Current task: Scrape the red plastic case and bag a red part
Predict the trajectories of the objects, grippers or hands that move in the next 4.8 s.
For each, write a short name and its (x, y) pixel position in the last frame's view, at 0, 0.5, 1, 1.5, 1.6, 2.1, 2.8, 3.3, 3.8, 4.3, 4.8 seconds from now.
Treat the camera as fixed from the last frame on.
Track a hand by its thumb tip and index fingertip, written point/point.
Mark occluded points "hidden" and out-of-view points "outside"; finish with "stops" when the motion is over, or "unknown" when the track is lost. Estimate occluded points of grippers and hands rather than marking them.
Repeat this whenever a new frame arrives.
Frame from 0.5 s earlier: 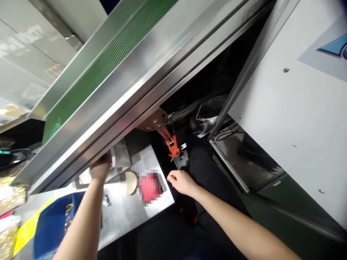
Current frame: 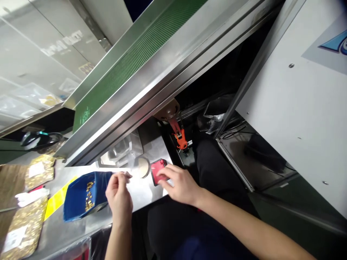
small clear plastic bag: (137, 170) (201, 207) (217, 180) (200, 210) (190, 196) (176, 237) (184, 234) (185, 198) (192, 195) (197, 199) (191, 228)
red plastic case with black trim: (159, 172) (159, 172) (159, 172) (159, 172) (159, 172) (159, 172) (177, 210) (200, 209) (197, 203) (198, 204) (191, 226)
left hand: (126, 173)/(129, 179) (194, 214)/(191, 179) (227, 201)/(215, 189) (197, 195)/(191, 196) (183, 188)/(178, 197) (176, 241)/(171, 249) (173, 225)/(179, 251) (181, 212)/(181, 212) (198, 216)/(201, 212) (207, 230)/(212, 233) (189, 244)/(187, 212)
right hand: (160, 182)/(158, 175) (196, 208)/(191, 203) (212, 182)/(216, 180) (198, 212)/(205, 211) (203, 206)/(210, 206) (175, 228)/(171, 204) (191, 218)/(190, 218) (210, 222)/(212, 225) (204, 212)/(207, 217) (198, 208)/(202, 215) (207, 235)/(206, 233)

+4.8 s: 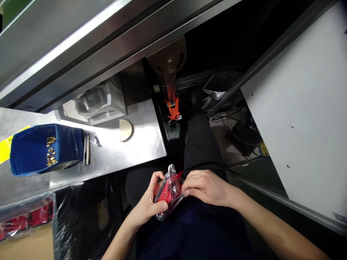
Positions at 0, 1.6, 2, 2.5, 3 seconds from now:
small clear plastic bag: (169, 192) (164, 195) (160, 198) (153, 195) (158, 190)
red plastic case with black trim: (170, 191) (164, 195) (160, 198) (154, 197) (158, 191)
left hand: (166, 206)/(167, 179) (174, 207)/(173, 191) (171, 205)/(166, 198) (160, 206)/(154, 171) (172, 204)/(161, 171)
right hand: (184, 199)/(183, 197) (166, 185)/(173, 187) (168, 195)/(163, 191) (165, 197)/(155, 188) (163, 186)/(159, 187)

